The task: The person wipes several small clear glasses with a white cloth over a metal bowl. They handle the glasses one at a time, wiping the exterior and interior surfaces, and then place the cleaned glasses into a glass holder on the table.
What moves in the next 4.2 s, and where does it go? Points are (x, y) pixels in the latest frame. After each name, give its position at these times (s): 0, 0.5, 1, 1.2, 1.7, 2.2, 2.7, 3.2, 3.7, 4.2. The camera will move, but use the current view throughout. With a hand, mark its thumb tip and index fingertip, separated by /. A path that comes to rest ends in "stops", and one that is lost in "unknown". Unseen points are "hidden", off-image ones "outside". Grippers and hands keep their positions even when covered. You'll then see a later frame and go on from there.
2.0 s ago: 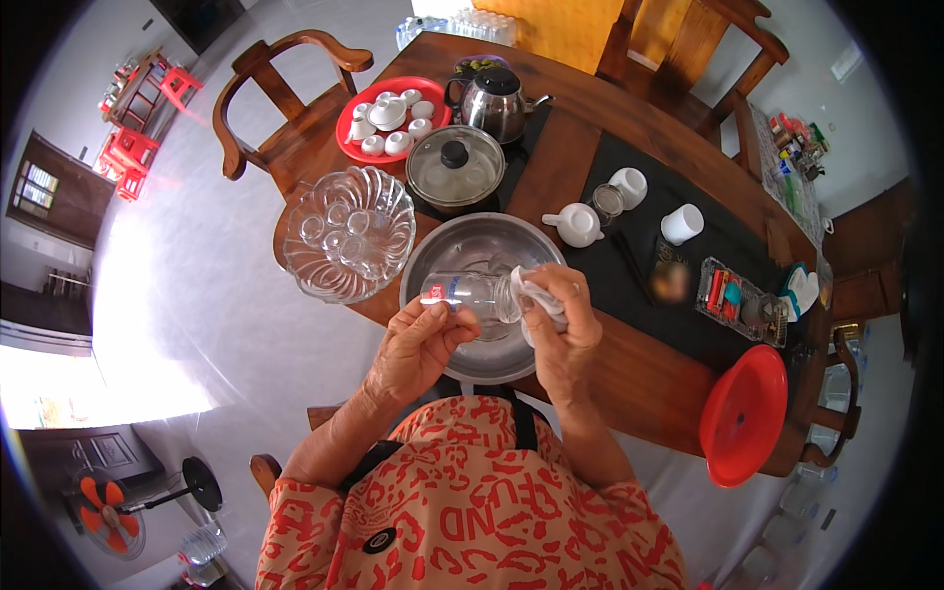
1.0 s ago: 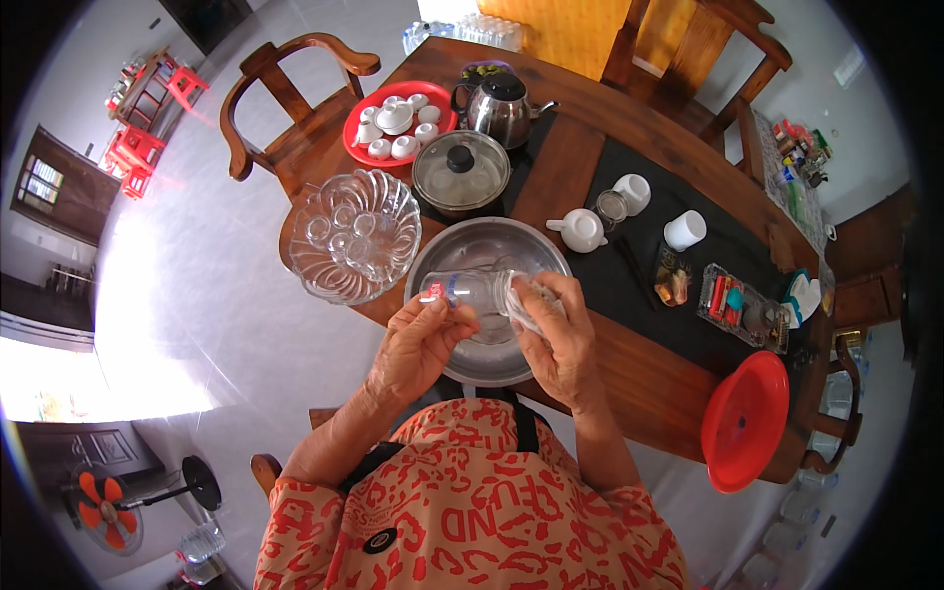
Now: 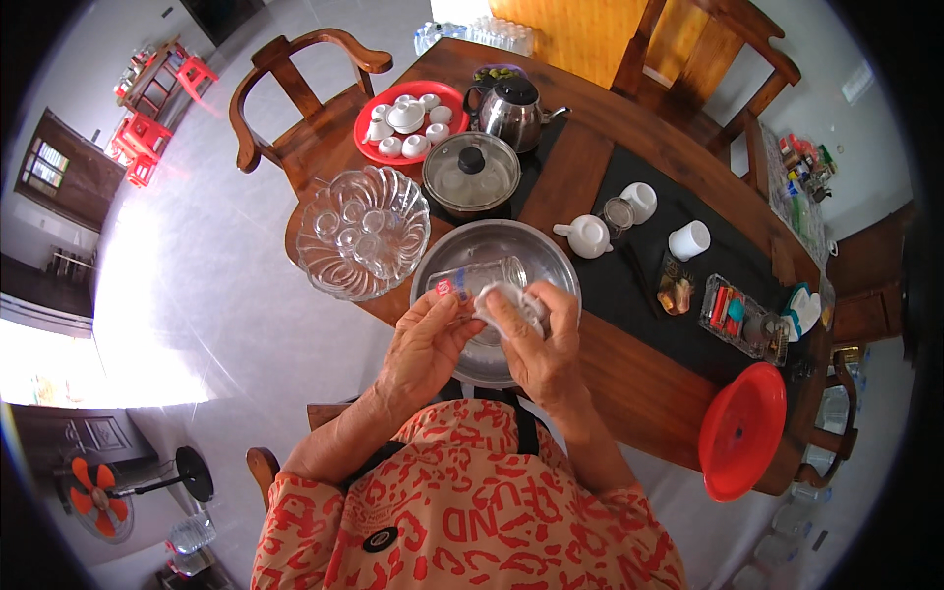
white cloth: (510, 307) (515, 317) (514, 311) (535, 312) (524, 325) (525, 332) (509, 334) (503, 340) (512, 315) (507, 311)
small clear glass with red and blue logo: (476, 285) (474, 298) (477, 310) (484, 323) (485, 331) (485, 334) (485, 342) (487, 356) (506, 360) (506, 354)
left hand: (445, 297)/(457, 295) (463, 323)/(474, 318) (473, 346)/(471, 342) (473, 351)/(471, 348) (464, 343)/(458, 353) (456, 341)/(452, 353) (476, 355)/(467, 360) (489, 370)/(480, 370) (488, 379)/(479, 379) (487, 372)/(479, 370)
right hand: (506, 325)/(498, 296) (514, 335)/(505, 304) (516, 337)/(504, 306) (542, 332)/(528, 302) (526, 342)/(512, 314) (541, 342)/(520, 320) (524, 353)/(501, 323) (514, 353)/(492, 328) (518, 333)/(500, 306) (515, 329)/(500, 302)

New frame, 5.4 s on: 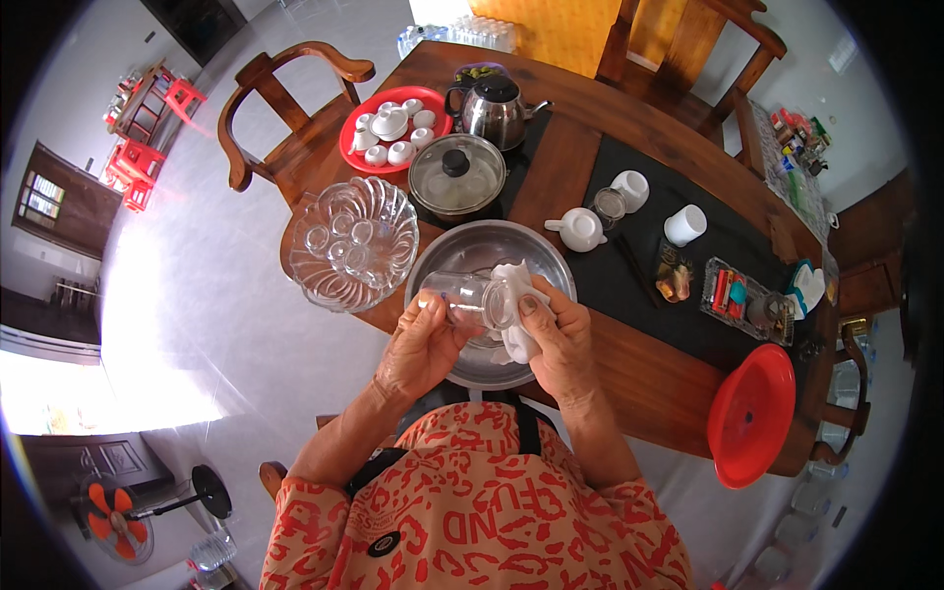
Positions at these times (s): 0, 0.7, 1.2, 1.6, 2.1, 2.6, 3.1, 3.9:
white cloth: (518, 308) (517, 295) (522, 285) (504, 305) (493, 323) (479, 330) (491, 305) (523, 307)
small clear glass with red and blue logo: (469, 299) (477, 285) (492, 284) (487, 294) (485, 312) (484, 326) (496, 344) (486, 338)
left hand: (435, 298)/(443, 305) (437, 290)/(450, 296) (460, 295)/(476, 297) (480, 314)/(496, 313) (486, 338)/(496, 320) (483, 344)/(492, 332) (486, 357)/(496, 349) (453, 341)/(460, 347)
right hand: (525, 300)/(506, 286) (512, 304)/(524, 270) (513, 302)/(514, 266) (507, 318)/(496, 289) (501, 337)/(482, 317) (490, 336)/(473, 320) (502, 314)/(485, 296) (520, 316)/(506, 297)

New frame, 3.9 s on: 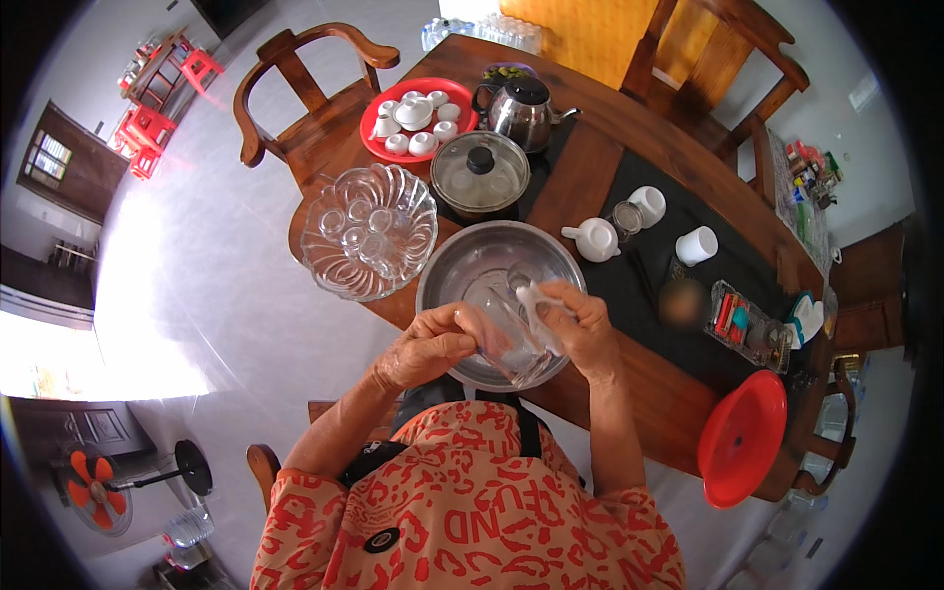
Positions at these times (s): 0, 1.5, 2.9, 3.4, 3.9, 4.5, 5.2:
white cloth: (540, 311) (502, 342) (557, 305) (542, 327) (529, 346) (518, 331) (533, 320)
small clear glass with red and blue logo: (504, 339) (467, 298) (488, 299) (492, 316) (491, 323) (496, 331) (500, 332)
left hand: (471, 340)/(478, 346) (441, 263)/(487, 268) (504, 344)/(492, 277) (502, 344)/(490, 293) (500, 348)/(497, 294) (506, 365)/(510, 306) (507, 348)/(501, 305)
right hand: (536, 320)/(524, 300) (509, 349)/(501, 321) (549, 308)/(555, 286) (532, 338)/(520, 326) (526, 363)/(513, 338) (536, 347)/(519, 329) (524, 342)/(521, 316)

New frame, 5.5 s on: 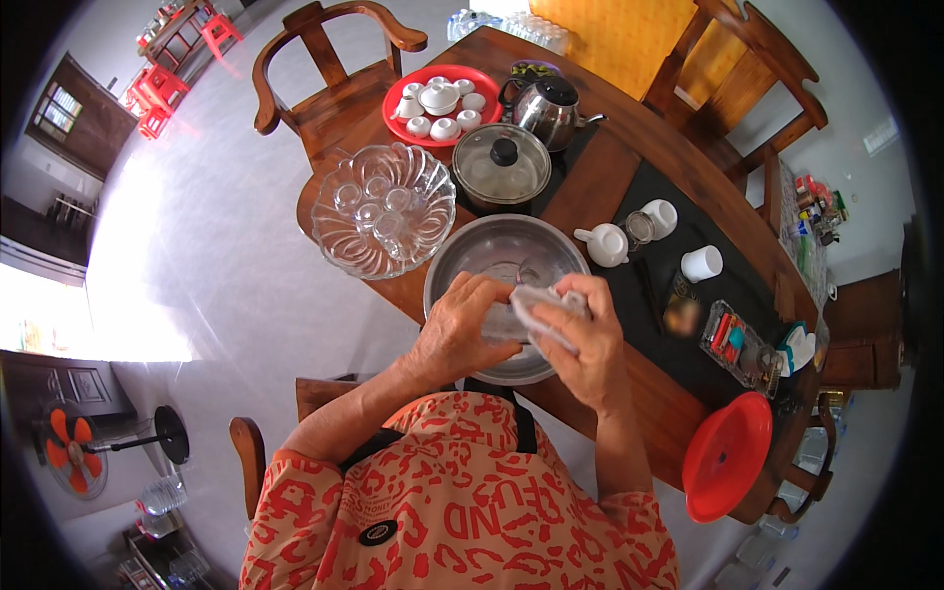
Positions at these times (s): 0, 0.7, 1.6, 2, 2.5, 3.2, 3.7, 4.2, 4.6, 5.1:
white cloth: (546, 313) (551, 307) (549, 313) (558, 311) (545, 336) (543, 336) (547, 318) (566, 315) (520, 351) (493, 352)
small clear glass with red and blue logo: (509, 323) (505, 329) (503, 316) (505, 328) (502, 313) (503, 313) (504, 307) (506, 308) (489, 325) (483, 306)
left hand: (513, 339)/(513, 295) (506, 357)/(515, 301) (501, 336)/(502, 287) (501, 356)/(513, 298) (489, 320)/(498, 282) (486, 318)/(499, 284) (494, 317)/(502, 280) (515, 344)/(513, 292) (501, 369)/(496, 297) (496, 348)/(491, 281)
right hand: (536, 336)/(535, 311) (548, 324)/(542, 296) (530, 315)/(532, 304) (546, 312)/(545, 308) (534, 317)/(523, 315) (529, 317)/(520, 316) (532, 331)/(540, 307) (548, 333)/(554, 305) (524, 341)/(508, 328) (499, 356)/(493, 341)

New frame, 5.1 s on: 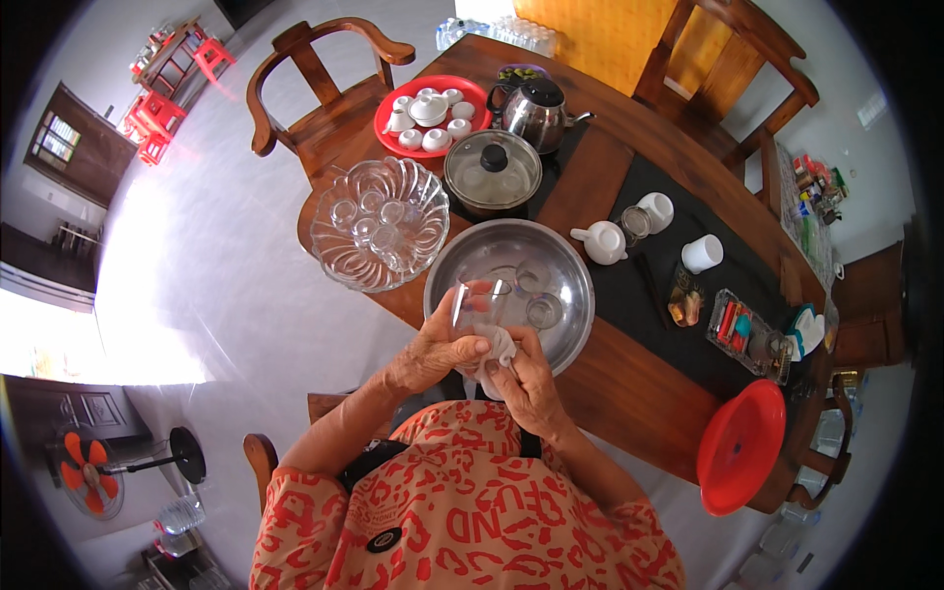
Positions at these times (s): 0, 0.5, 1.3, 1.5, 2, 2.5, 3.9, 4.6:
white cloth: (491, 355) (523, 339) (494, 327) (498, 316) (488, 301) (450, 236) (620, 327) (553, 360)
small clear glass with red and blue logo: (478, 311) (494, 312) (359, 179) (369, 173) (388, 181) stops
small clear glass with red and blue logo: (543, 311) (543, 311) (543, 311) (543, 311) (543, 311) (543, 311) (543, 311) (534, 328)
left hand: (492, 351)/(486, 286) (509, 348)/(503, 278) (365, 204)/(352, 169) (379, 187)/(366, 154) (398, 197)/(392, 167) (402, 209)/(390, 170) (497, 347)/(500, 313) (526, 353)/(524, 309)
right hand: (497, 359)/(491, 344) (525, 331)/(511, 318) (499, 325)/(494, 321) (505, 317)/(502, 310) (496, 304)/(491, 288) (445, 225)/(435, 189) (626, 312)/(620, 307) (542, 352)/(553, 315)

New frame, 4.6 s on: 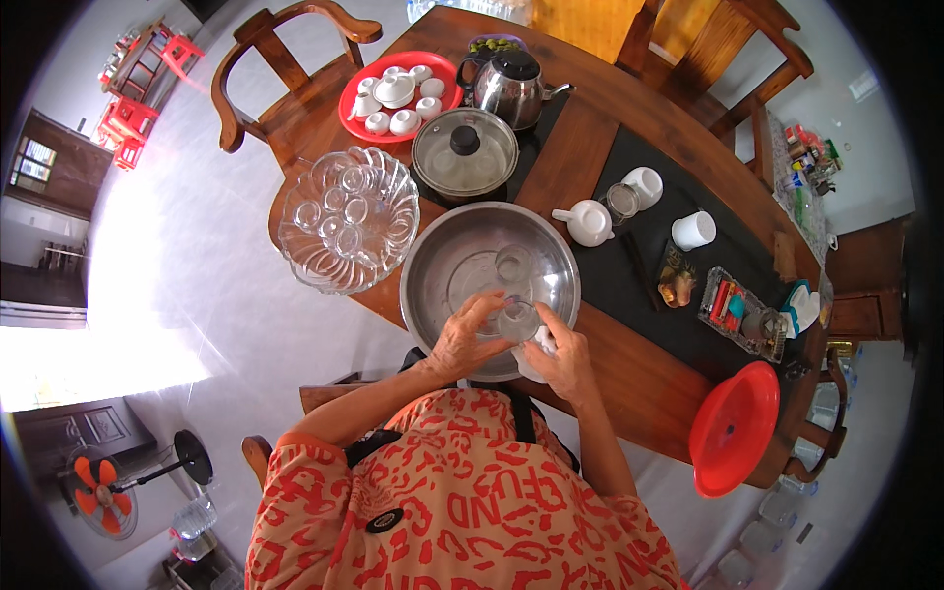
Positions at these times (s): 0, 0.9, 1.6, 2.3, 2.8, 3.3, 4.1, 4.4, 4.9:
white cloth: (538, 353) (550, 363) (587, 310) (558, 327) (517, 356) (544, 321) (522, 305) (530, 320) (513, 309)
small clear glass with red and blue logo: (516, 320) (524, 329) (550, 270) (532, 281) (523, 313) (485, 323) (479, 320) (482, 320) (474, 322)
left hand: (510, 345)/(506, 300) (515, 372)/(502, 296) (456, 379)/(462, 361) (482, 369)/(481, 342) (480, 313)/(499, 289) (465, 310)/(485, 294) (500, 353)/(485, 291) (489, 349)/(475, 291) (487, 346)/(476, 296)
right hand: (526, 346)/(537, 305) (562, 331)/(535, 291) (581, 281)/(589, 222) (554, 293)/(565, 253) (520, 319)/(533, 290) (539, 324)/(554, 290) (516, 305)/(525, 279) (507, 329)/(524, 311) (500, 321)/(508, 299)

